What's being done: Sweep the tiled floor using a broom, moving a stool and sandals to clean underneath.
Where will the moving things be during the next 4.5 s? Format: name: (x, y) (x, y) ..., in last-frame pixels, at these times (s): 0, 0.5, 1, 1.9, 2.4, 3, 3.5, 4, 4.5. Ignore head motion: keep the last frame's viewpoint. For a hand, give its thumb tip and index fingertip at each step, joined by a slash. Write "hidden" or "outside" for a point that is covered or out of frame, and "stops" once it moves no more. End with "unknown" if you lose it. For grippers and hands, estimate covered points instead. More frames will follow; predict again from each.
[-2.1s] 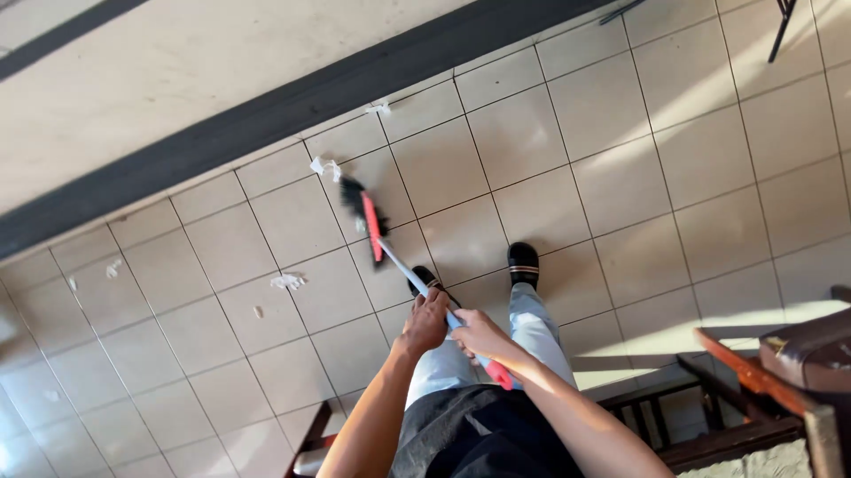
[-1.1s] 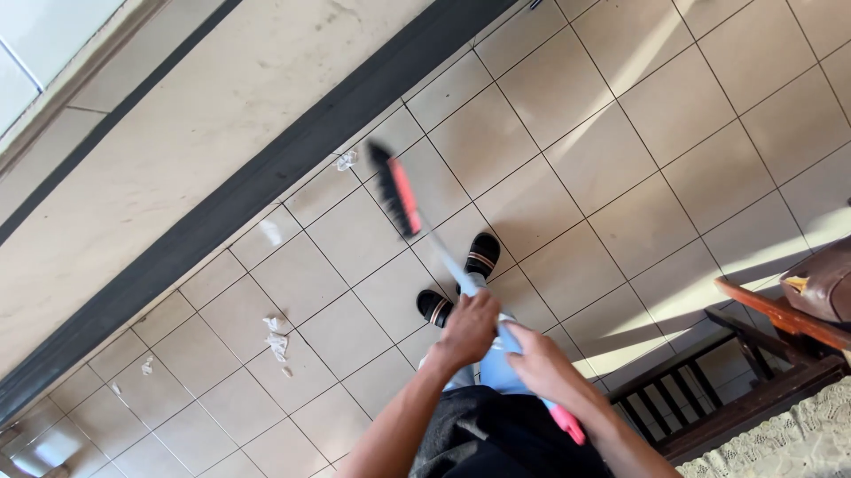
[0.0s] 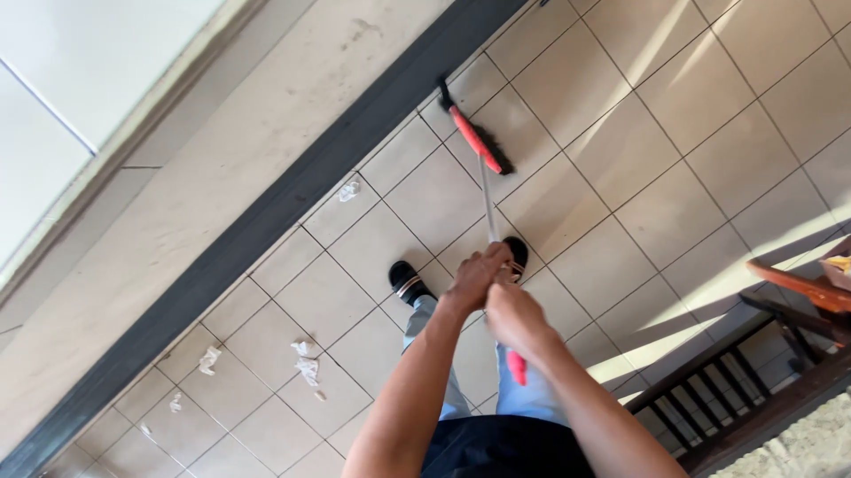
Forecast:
broom with red head and black bristles: (489, 219) (355, 300) (338, 313) (340, 376) (344, 360) (215, 432) (221, 415) (270, 422) (208, 435)
long crumpled white tissue: (209, 360) (209, 360) (209, 360) (209, 360) (209, 360) (209, 360) (109, 443) (101, 470) (101, 470)
crumpled white tissue wad: (348, 191) (348, 191) (348, 191) (348, 191) (348, 191) (100, 426) (148, 392) stops
left hand: (508, 281)/(508, 264) (399, 352)/(400, 338) (362, 351)/(363, 340) (388, 406)/(390, 389) (381, 407)/(383, 397) (272, 447)/(268, 433) (257, 446)/(260, 432) (307, 473)/(308, 451) (272, 443)/(267, 430)
right hand: (498, 310)/(502, 299) (404, 376)/(398, 361) (364, 369)/(366, 359) (386, 423)/(384, 411) (373, 454)/(376, 408) outside/(244, 467) (240, 474)/(238, 459) outside/(294, 474) outside/(243, 467)

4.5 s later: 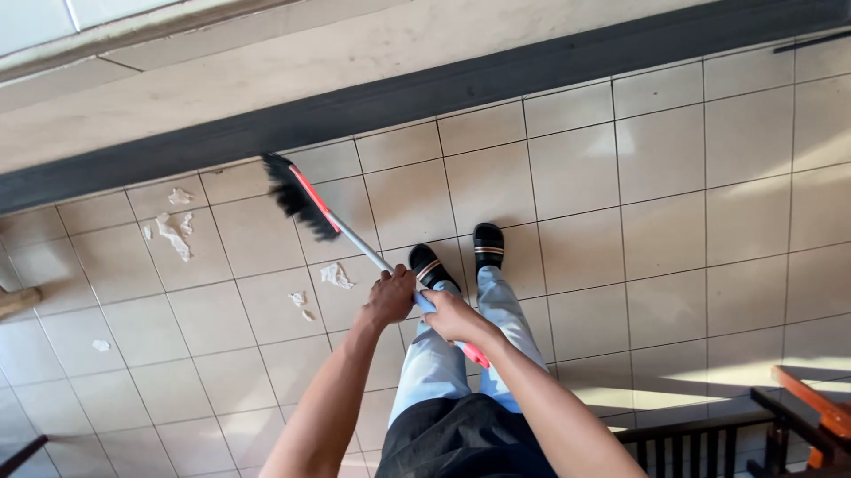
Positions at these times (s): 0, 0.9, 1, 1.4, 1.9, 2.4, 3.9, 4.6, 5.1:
broom with red head and black bristles: (372, 256) (407, 298) (425, 279) (373, 307) (360, 308) (281, 319) (172, 286) (30, 333) (184, 364)
left hand: (411, 299)/(410, 284) (463, 325)/(458, 310) (487, 314)/(483, 301) (426, 341)/(423, 327) (407, 355)/(405, 344) (336, 332)/(331, 323) (206, 311)/(204, 296) (61, 326)/(51, 327) (189, 306)/(189, 313)
right hand: (426, 319)/(418, 303) (484, 340)/(468, 319) (509, 340)/(486, 313) (419, 364)/(410, 354) (400, 398)/(399, 360) (327, 359)/(327, 343) (182, 330)/(188, 324) (51, 357)/(74, 331) (123, 341)/(149, 331)

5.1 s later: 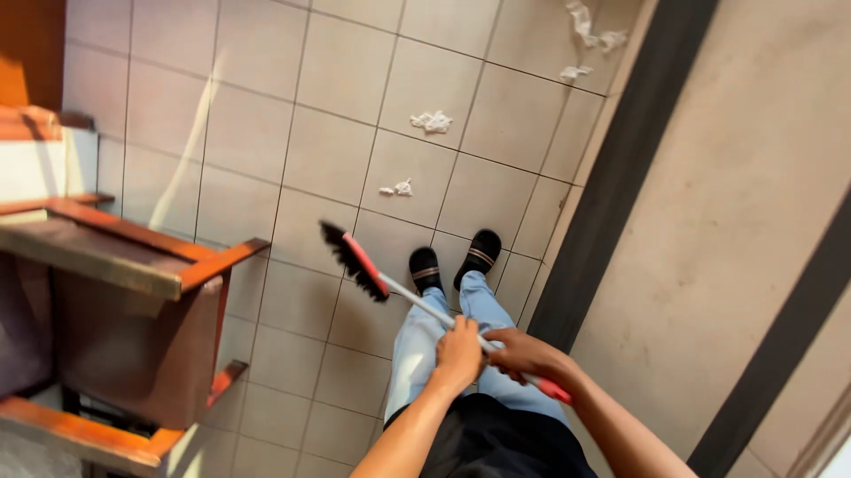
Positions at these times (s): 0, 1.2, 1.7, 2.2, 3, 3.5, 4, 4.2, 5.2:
broom with red head and black bristles: (428, 307) (329, 265) (350, 182) (438, 138) (524, 186) (519, 8) (541, 109) (545, 1) (653, 48)
long crumpled white tissue: (581, 23) (581, 23) (581, 23) (581, 23) (581, 23) (581, 23) (581, 23) outside outside
crumpled white tissue wad: (612, 41) (612, 41) (612, 41) (612, 41) (612, 41) (612, 41) (612, 41) outside hidden
large crumpled white tissue: (431, 122) (443, 3) (530, 4) (530, 4) (530, 4) outside outside stops
left hand: (479, 349)/(472, 330) (374, 300)/(367, 281) (378, 257)/(378, 245) (444, 194)/(447, 187) (487, 237)/(500, 231) (477, 71)/(491, 68) (479, 131)/(495, 134) (492, 64)/(503, 62) (599, 105)/(606, 98)
right hand: (488, 358)/(481, 351) (361, 306)/(360, 288) (371, 286)/(382, 253) (449, 207)/(448, 192) (478, 240)/(482, 235) (480, 76)/(484, 65) (473, 108)/(476, 107) (495, 56)/(496, 57) (614, 106)/(604, 100)

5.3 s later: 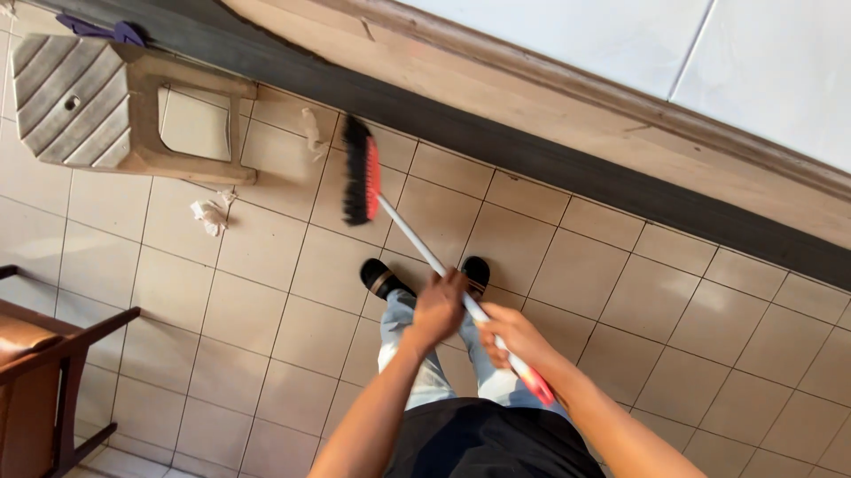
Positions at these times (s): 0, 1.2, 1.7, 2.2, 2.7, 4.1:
broom with red head and black bristles: (428, 256) (308, 256) (234, 247) (324, 302) (245, 320) (103, 378)
long crumpled white tissue: (312, 133) (125, 125) stops
large crumpled white tissue: (210, 215) (210, 215) (210, 215) (210, 215) (210, 215) outside
flat round white tissue scrap: hidden (67, 186) (127, 199) stops
left hand: (465, 297)/(462, 288) (336, 304)/(338, 290) (279, 273)/(277, 264) (374, 337)/(373, 327) (297, 359)/(294, 349) (152, 392)/(140, 392)
right hand: (478, 326)/(472, 319) (305, 326)/(316, 312) (253, 296)/(258, 288) (360, 363)/(361, 342) (279, 399)/(287, 365) (142, 438)/(149, 428)

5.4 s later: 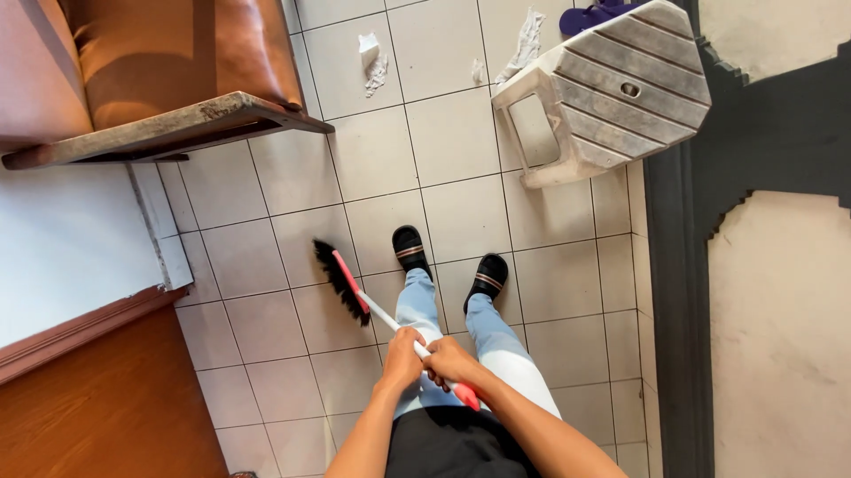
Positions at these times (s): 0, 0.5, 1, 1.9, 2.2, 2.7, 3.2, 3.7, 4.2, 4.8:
broom with red head and black bristles: (386, 317) (392, 191) (370, 229) (466, 144) (511, 52) (579, 14) (565, 32) (556, 115) (581, 224) (614, 259)
grey plastic stool: (605, 100) (605, 100) (605, 100) (605, 100) (605, 100) (604, 112) (599, 117) (576, 203) (605, 294) (632, 316)
left hand: (425, 352)/(421, 341) (412, 247)/(408, 238) (394, 273)/(397, 264) (486, 167)/(475, 158) (542, 41)/(514, 55) (614, 9)/(584, 25) (599, 36)/(561, 49) (592, 128)/(571, 127) (616, 254)/(598, 235) (645, 290)/(629, 271)
right hand: (427, 364)/(425, 367) (399, 281)/(408, 255) (394, 285)/(395, 282) (504, 240)/(503, 238) (594, 165)/(601, 172) (654, 110)/(640, 140) (660, 120)/(646, 138) (617, 238)/(617, 241) (638, 340)/(631, 337) (669, 364)/(652, 361)

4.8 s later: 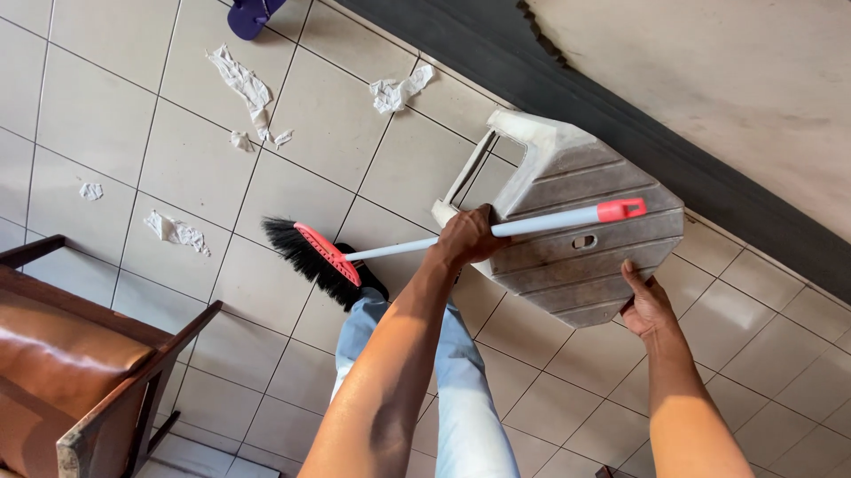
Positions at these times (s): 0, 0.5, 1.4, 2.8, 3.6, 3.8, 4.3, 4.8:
broom with red head and black bristles: (459, 238) (436, 292) (381, 415) (207, 234) (159, 237) (226, 235) (137, 215) (143, 199)
long crumpled white tissue: (243, 84) (243, 84) (243, 84) (243, 84) (243, 84) (243, 84) outside outside
crumpled white tissue wad: (399, 89) (399, 89) (399, 89) outside outside outside stops
left hand: (514, 240)/(489, 226) (484, 302)/(476, 263) outside (271, 283)/(276, 259) (241, 284)/(240, 266) (280, 305)/(284, 281) (232, 257)/(231, 241) (212, 235)/(216, 221)
right hand: (626, 265)/(622, 255) (612, 279)/(655, 278) (393, 354)/(388, 364) (182, 357)/(199, 321) (120, 381)/(158, 327) (192, 393)/(231, 346) (122, 336)/(132, 336) (144, 271)/(159, 275)

